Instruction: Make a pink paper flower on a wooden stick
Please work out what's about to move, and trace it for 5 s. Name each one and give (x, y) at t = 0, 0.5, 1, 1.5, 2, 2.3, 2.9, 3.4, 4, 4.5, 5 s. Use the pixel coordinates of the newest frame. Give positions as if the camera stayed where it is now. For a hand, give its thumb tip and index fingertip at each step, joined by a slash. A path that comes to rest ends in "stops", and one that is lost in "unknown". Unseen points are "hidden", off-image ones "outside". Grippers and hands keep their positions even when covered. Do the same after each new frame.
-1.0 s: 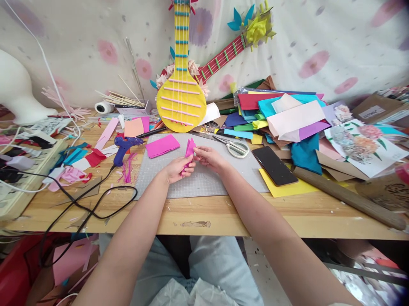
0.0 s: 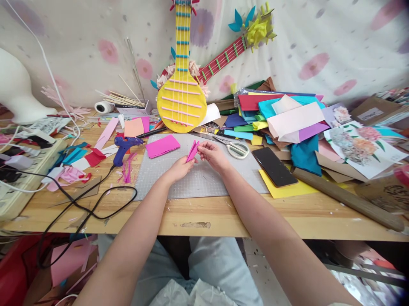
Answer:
folded pink paper: (192, 152) (193, 153) (193, 152) (195, 153) (194, 151) (192, 151) (195, 153) (196, 153) (197, 148) stops
left hand: (195, 160)/(198, 163) (197, 161)/(199, 163) (197, 159)/(199, 164) stops
right hand: (198, 147)/(200, 149) (198, 147)/(201, 149) (197, 148)/(200, 149) (196, 150)/(199, 153) (191, 152)/(194, 157) (190, 148)/(193, 155) (195, 142)/(193, 149) (196, 139)/(196, 146) (194, 144)/(196, 149) (198, 142)/(198, 146) (199, 141)/(199, 145)

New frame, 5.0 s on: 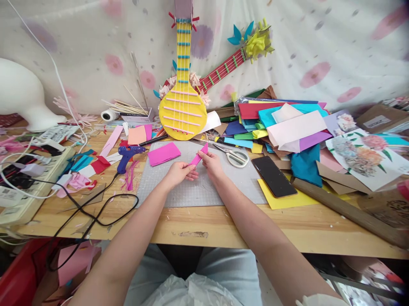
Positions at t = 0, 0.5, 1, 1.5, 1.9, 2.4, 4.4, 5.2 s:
folded pink paper: (199, 157) (199, 157) (200, 159) (192, 160) (192, 154) (166, 145) (166, 115) (159, 151)
yellow paper guitar: (183, 105) (183, 105) (183, 105) (183, 105) (183, 105) (182, 103) (221, 96) (188, 106)
left hand: (198, 166)/(196, 170) (196, 165)/(195, 169) (196, 166)/(195, 172) (202, 163)/(202, 162) (197, 160)/(195, 165) (174, 147)/(175, 148) (176, 122)/(174, 124) (168, 154)/(163, 160)
right hand: (199, 151)/(199, 155) (200, 151)/(202, 156) (201, 151)/(202, 154) (193, 154)/(193, 158) (190, 153)/(191, 155) (194, 127)/(196, 128) (227, 127)/(225, 131) (201, 127)/(202, 128)

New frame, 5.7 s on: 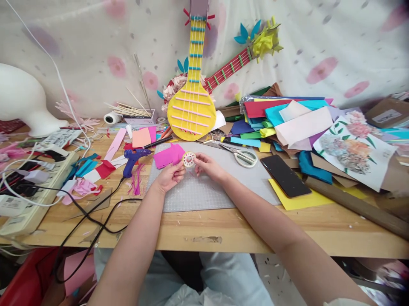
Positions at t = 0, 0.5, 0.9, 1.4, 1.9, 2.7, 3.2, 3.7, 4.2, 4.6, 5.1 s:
small tape roll: (189, 159) (197, 161) (199, 165) (198, 168) (199, 165) (199, 165) (194, 165) stops
left hand: (184, 162)/(181, 165) (196, 164)/(192, 159) (196, 164)/(191, 160) (191, 158)/(187, 162) (186, 155)/(182, 161) (197, 166)/(194, 165) (192, 162)/(188, 163) (192, 163)/(187, 164) (192, 161)/(187, 165) (190, 161)/(186, 164) (194, 163)/(190, 164)
right hand: (193, 158)/(192, 159) (195, 162)/(198, 163) (197, 163)/(196, 164) (198, 163)/(198, 167) (200, 160)/(197, 158) (200, 158)/(196, 160) (198, 166)/(195, 164) (197, 168)/(195, 166) (192, 167)/(197, 166) (197, 165)/(200, 165) (199, 163)/(201, 164)

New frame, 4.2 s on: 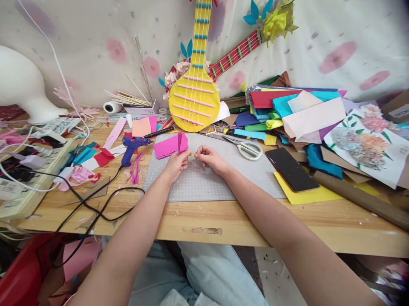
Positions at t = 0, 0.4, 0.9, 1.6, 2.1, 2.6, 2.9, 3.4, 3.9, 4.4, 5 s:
small tape roll: (194, 156) (194, 158) (196, 156) (200, 157) (201, 156) (201, 155) (204, 150) (195, 157) (194, 157) (186, 160) (187, 163)
white-handled scissors: (243, 147) (243, 147) (243, 147) (243, 147) (243, 147) (243, 147) (243, 147) (243, 147) (243, 145) (230, 149) (215, 153)
left hand: (193, 150)/(188, 155) (191, 149)/(187, 153) (195, 152)/(191, 154) (190, 149)/(187, 150) (194, 155)/(193, 150) (193, 155)/(191, 153) (190, 152)/(187, 150) (189, 152)/(186, 150) (190, 155)/(186, 149) (185, 154)/(182, 148) (186, 156)/(187, 145)
right hand: (193, 156)/(198, 156) (198, 154)/(201, 155) (200, 152)/(202, 153) (201, 147)/(205, 152) (201, 144)/(205, 151) (201, 144)/(204, 148) (204, 144)/(207, 145) (203, 154)/(206, 150) (247, 149)/(247, 146) (231, 154)/(231, 150) (214, 164)/(218, 152)

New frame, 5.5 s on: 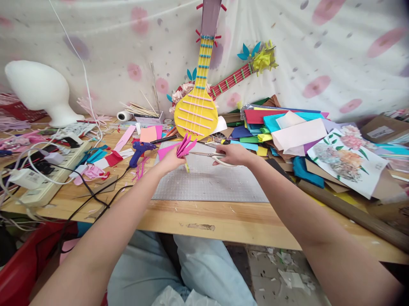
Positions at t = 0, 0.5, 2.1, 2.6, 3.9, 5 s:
folded pink paper: (185, 148) (183, 145) hidden (150, 162) (163, 147) (190, 159)
small tape roll: (187, 167) (190, 162) hidden hidden hidden (204, 156)
white-handled scissors: (214, 156) (232, 155) (237, 158) stops
right hand: (214, 164)/(220, 157) (229, 154)/(230, 150) (207, 160)/(204, 160) (206, 161)/(203, 162) (207, 159)/(204, 159) (199, 153)/(202, 150)

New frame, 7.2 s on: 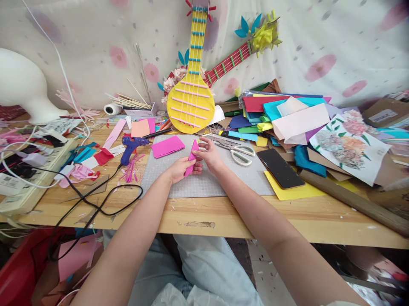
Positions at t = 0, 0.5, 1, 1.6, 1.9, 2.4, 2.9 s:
folded pink paper: (192, 158) (190, 154) (185, 155) (180, 155) (182, 156) (185, 158) (186, 159)
small tape roll: (203, 144) (206, 137) (203, 138) (199, 154) (193, 158) (195, 158) hidden
right hand: (192, 152)/(200, 139) (200, 144)/(208, 132) (197, 149)/(203, 131) (196, 154)/(194, 150) (193, 160)/(188, 159) (194, 161)/(189, 162) (195, 162)/(190, 164)

